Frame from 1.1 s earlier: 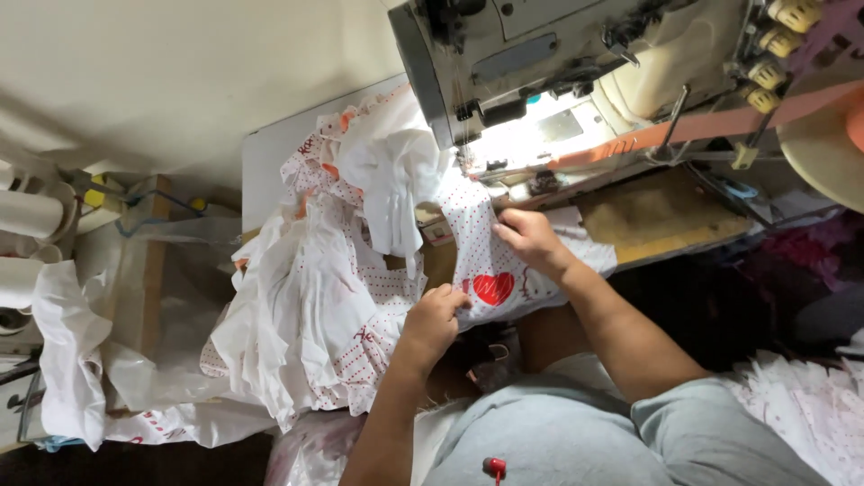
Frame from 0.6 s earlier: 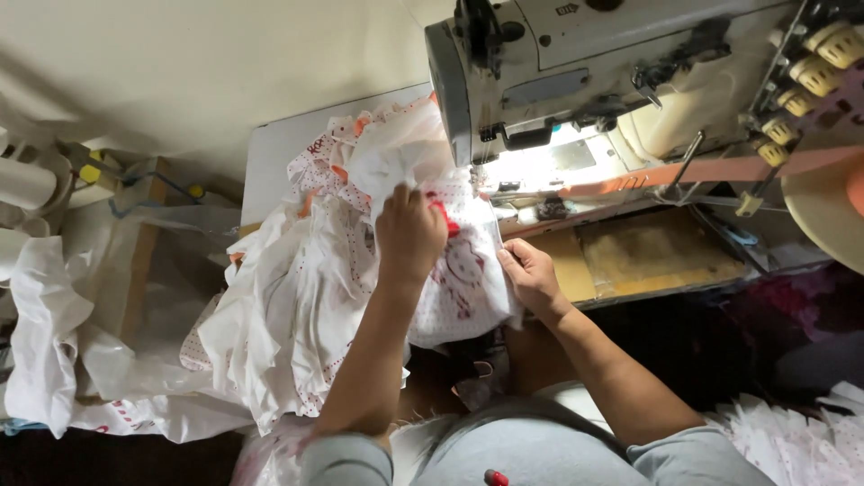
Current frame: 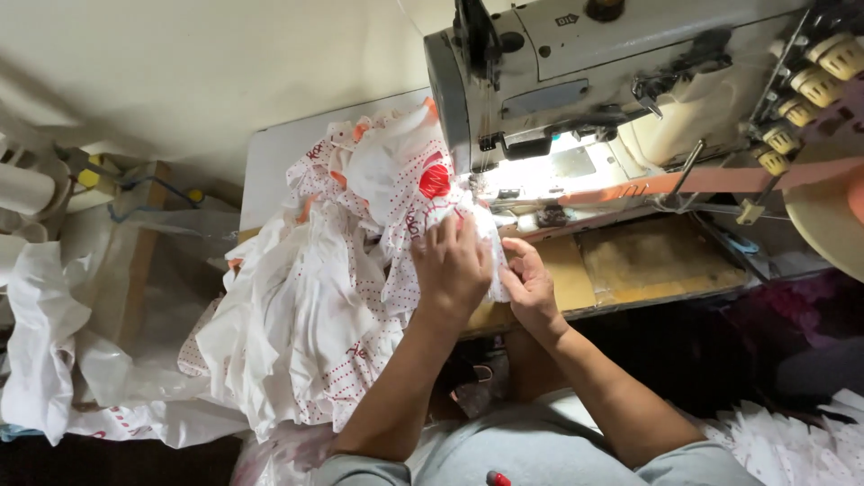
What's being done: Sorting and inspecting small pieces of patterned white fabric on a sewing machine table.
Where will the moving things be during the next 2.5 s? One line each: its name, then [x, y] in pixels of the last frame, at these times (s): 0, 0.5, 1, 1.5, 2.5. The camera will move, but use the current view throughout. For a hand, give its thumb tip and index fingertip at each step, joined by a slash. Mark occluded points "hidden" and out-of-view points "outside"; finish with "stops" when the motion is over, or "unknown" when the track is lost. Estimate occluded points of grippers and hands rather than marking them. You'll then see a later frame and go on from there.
white dotted fabric piece with red heart print: [435, 216] [431, 169] [454, 289] [515, 283] [456, 275]
left hand: [484, 238]/[471, 231] [423, 179]/[431, 156] [462, 309]/[471, 298] [501, 376]/[495, 369] [447, 234]/[461, 219]
right hand: [501, 268]/[501, 242] [490, 238]/[479, 219] [495, 273]/[474, 265] [598, 254]/[599, 256] [497, 292]/[492, 293]

